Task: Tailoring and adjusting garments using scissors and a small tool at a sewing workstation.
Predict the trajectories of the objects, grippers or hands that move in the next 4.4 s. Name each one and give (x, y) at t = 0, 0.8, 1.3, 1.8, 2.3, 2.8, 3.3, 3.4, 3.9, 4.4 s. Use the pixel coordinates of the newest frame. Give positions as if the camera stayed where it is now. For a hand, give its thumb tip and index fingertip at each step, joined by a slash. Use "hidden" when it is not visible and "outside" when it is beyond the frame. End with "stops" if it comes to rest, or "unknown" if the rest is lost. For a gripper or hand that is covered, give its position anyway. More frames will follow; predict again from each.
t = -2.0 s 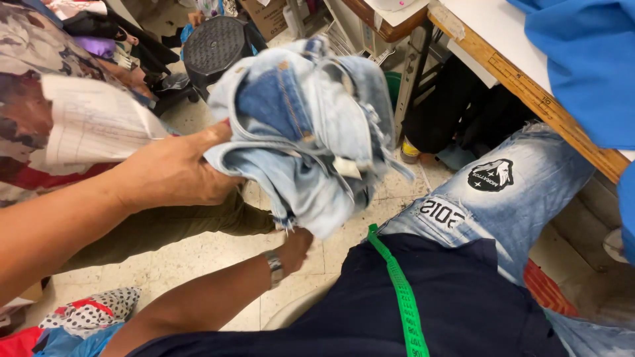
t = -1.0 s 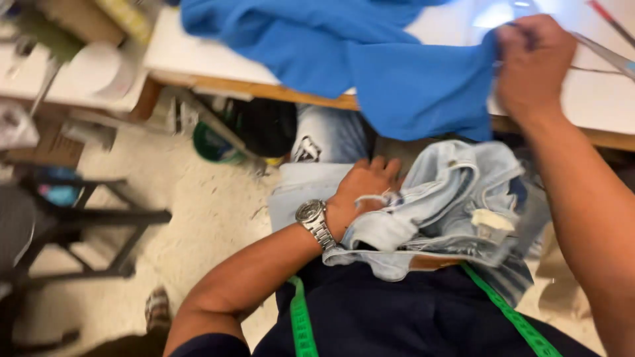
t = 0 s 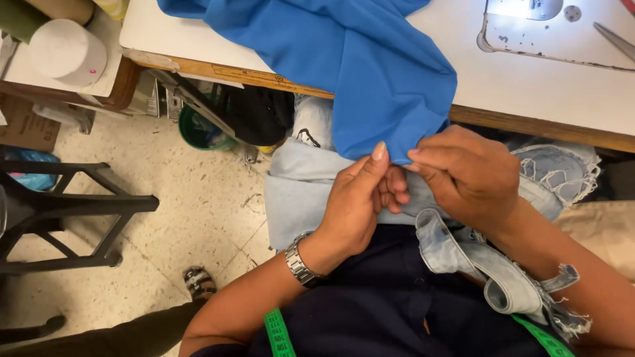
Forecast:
bright blue garment: (357, 55) (348, 62) (354, 66) (356, 65) (337, 59) (338, 56) (334, 45) (316, 33) (306, 33) (332, 58)
scissors with teal and grey handles: (619, 44) (619, 44) (619, 44) (619, 44) (619, 44) (602, 42) (595, 37) outside (549, 52) (549, 52)
left hand: (385, 150)/(406, 168) (363, 141)/(359, 165) (378, 159)/(362, 147) (370, 167)/(362, 153) (414, 158)/(421, 139) (401, 141)/(410, 146) (406, 155)/(399, 168) (408, 161)/(395, 169) (418, 171)/(392, 183) (399, 159)/(400, 174)
right hand: (409, 157)/(411, 156) (403, 146)/(401, 151) (415, 138)/(417, 153) (442, 129)/(438, 141) (439, 136)/(437, 134) (605, 61)/(600, 52) (591, 64)/(585, 38) (576, 57)/(572, 45) outside/(628, 19) unknown

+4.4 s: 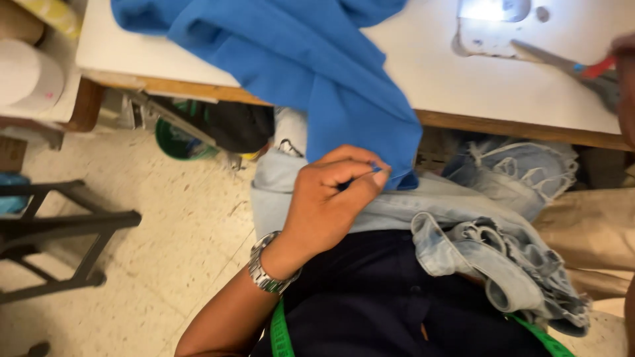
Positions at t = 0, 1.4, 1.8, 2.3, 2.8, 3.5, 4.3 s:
bright blue garment: (308, 64) (325, 92) (331, 97) (331, 95) (337, 95) stops
thin metal blade with red end: hidden (402, 169) (406, 171) (411, 173) (403, 184) (397, 194) (398, 190)
left hand: (381, 173)/(383, 188) (363, 211)/(362, 212) (366, 205)/(365, 199) (382, 206)/(379, 209) (377, 191)/(381, 185) (382, 200)/(387, 192) (382, 201)/(384, 194)

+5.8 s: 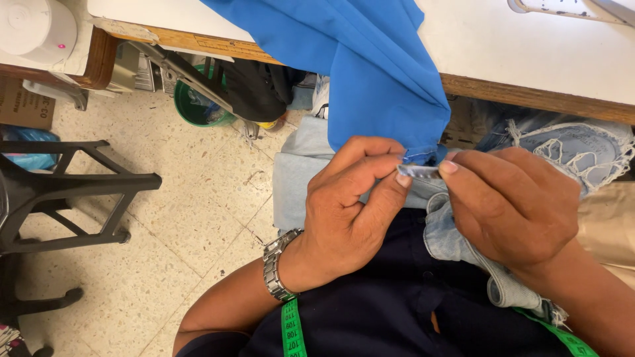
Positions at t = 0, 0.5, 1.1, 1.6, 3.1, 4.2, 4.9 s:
bright blue garment: (362, 55) (359, 57) (355, 57) (357, 57) (355, 62) (360, 62) (351, 68)
thin metal blade with red end: (427, 173) (424, 178) (428, 171) (425, 178) (419, 185) (469, 171) (447, 231)
left hand: (403, 174)/(408, 166) (408, 182)/(398, 192) (396, 177)/(400, 171) (399, 180)/(404, 175) (398, 188)/(406, 174) (402, 189)/(404, 181) (406, 193)/(413, 185)
right hand: (450, 168)/(446, 170) (440, 180)/(444, 173) (449, 172)/(450, 170) (445, 176)/(445, 175) (442, 176)/(442, 179) (471, 173)/(480, 163) (431, 188)/(428, 177)

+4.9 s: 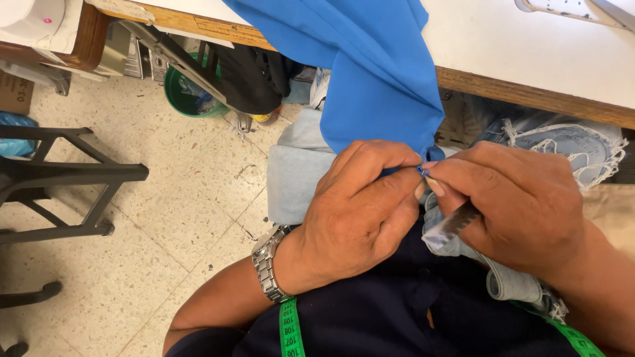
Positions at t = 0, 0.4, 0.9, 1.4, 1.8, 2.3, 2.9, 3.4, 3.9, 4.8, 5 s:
bright blue garment: (362, 55) (359, 55) (350, 56) (303, 62) (296, 53) (289, 50) (286, 52) (285, 51) (291, 51) (291, 51) (290, 58)
thin metal blade with red end: (451, 224) (469, 215) (476, 187) (478, 175) (479, 159) (425, 153) (434, 148) (429, 142) (424, 148) (481, 213) (459, 219)
left hand: (415, 184)/(421, 177) (418, 184)/(425, 176) (417, 178)/(421, 164) (411, 178)/(416, 171) (411, 172)/(415, 168) (397, 147)/(402, 147) (398, 147)/(405, 140) (400, 149)/(405, 140) (399, 153)/(403, 145) (397, 168)/(401, 150) (400, 174)/(407, 164)
right hand: (437, 180)/(434, 170) (439, 185)/(434, 172) (440, 166)/(434, 163) (439, 166)/(431, 170) (436, 158)/(428, 164) (447, 158)/(443, 149) (451, 157)/(455, 151) (450, 151)/(449, 146) (454, 154)/(443, 145) (433, 166)/(437, 148) (427, 165)/(424, 152)

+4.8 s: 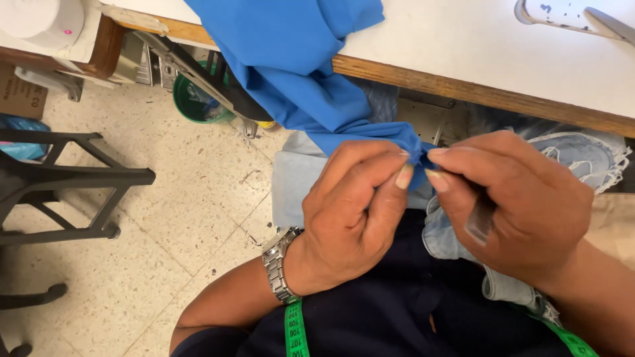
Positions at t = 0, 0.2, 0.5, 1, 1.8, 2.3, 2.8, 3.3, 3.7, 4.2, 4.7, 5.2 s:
bright blue garment: (298, 61) (297, 68) (296, 67) (298, 73) (303, 104) stops
thin metal blade with red end: (481, 218) (460, 224) (483, 186) (463, 168) (389, 248) (429, 189) (436, 234) (387, 257) (416, 247) (400, 252) (397, 256) (409, 170)
left hand: (399, 173)/(403, 156) (402, 179)/(408, 170) (405, 181)/(410, 172) (378, 189)/(394, 176) (345, 201)/(356, 214) (358, 205)/(373, 215) (352, 202)/(365, 217) (361, 208)/(366, 213) (365, 211)/(365, 215) (367, 210)/(363, 213) (374, 215)/(370, 217) (355, 196)/(371, 196)
right hand: (435, 172)/(438, 155) (428, 171)/(426, 158) (448, 156)/(445, 154) (412, 175)/(407, 144) (371, 192)/(377, 196) (382, 193)/(372, 178) (396, 193)/(389, 182) (389, 198)/(383, 196) (408, 191)/(404, 191) (400, 193)/(386, 195) (403, 197)/(401, 200) (422, 180)/(422, 158)

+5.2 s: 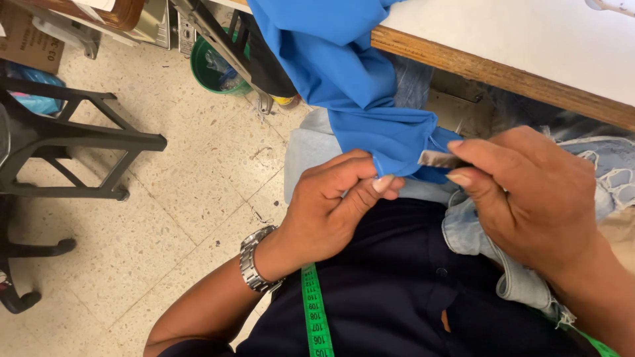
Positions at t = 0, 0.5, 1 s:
thin metal blade with red end: (442, 160) (419, 170) (417, 173)
left hand: (386, 181)/(401, 183) (376, 181)/(389, 191) (377, 183)/(389, 192)
right hand: (455, 172)/(457, 149) (437, 176)/(435, 162) (437, 176)/(433, 167)

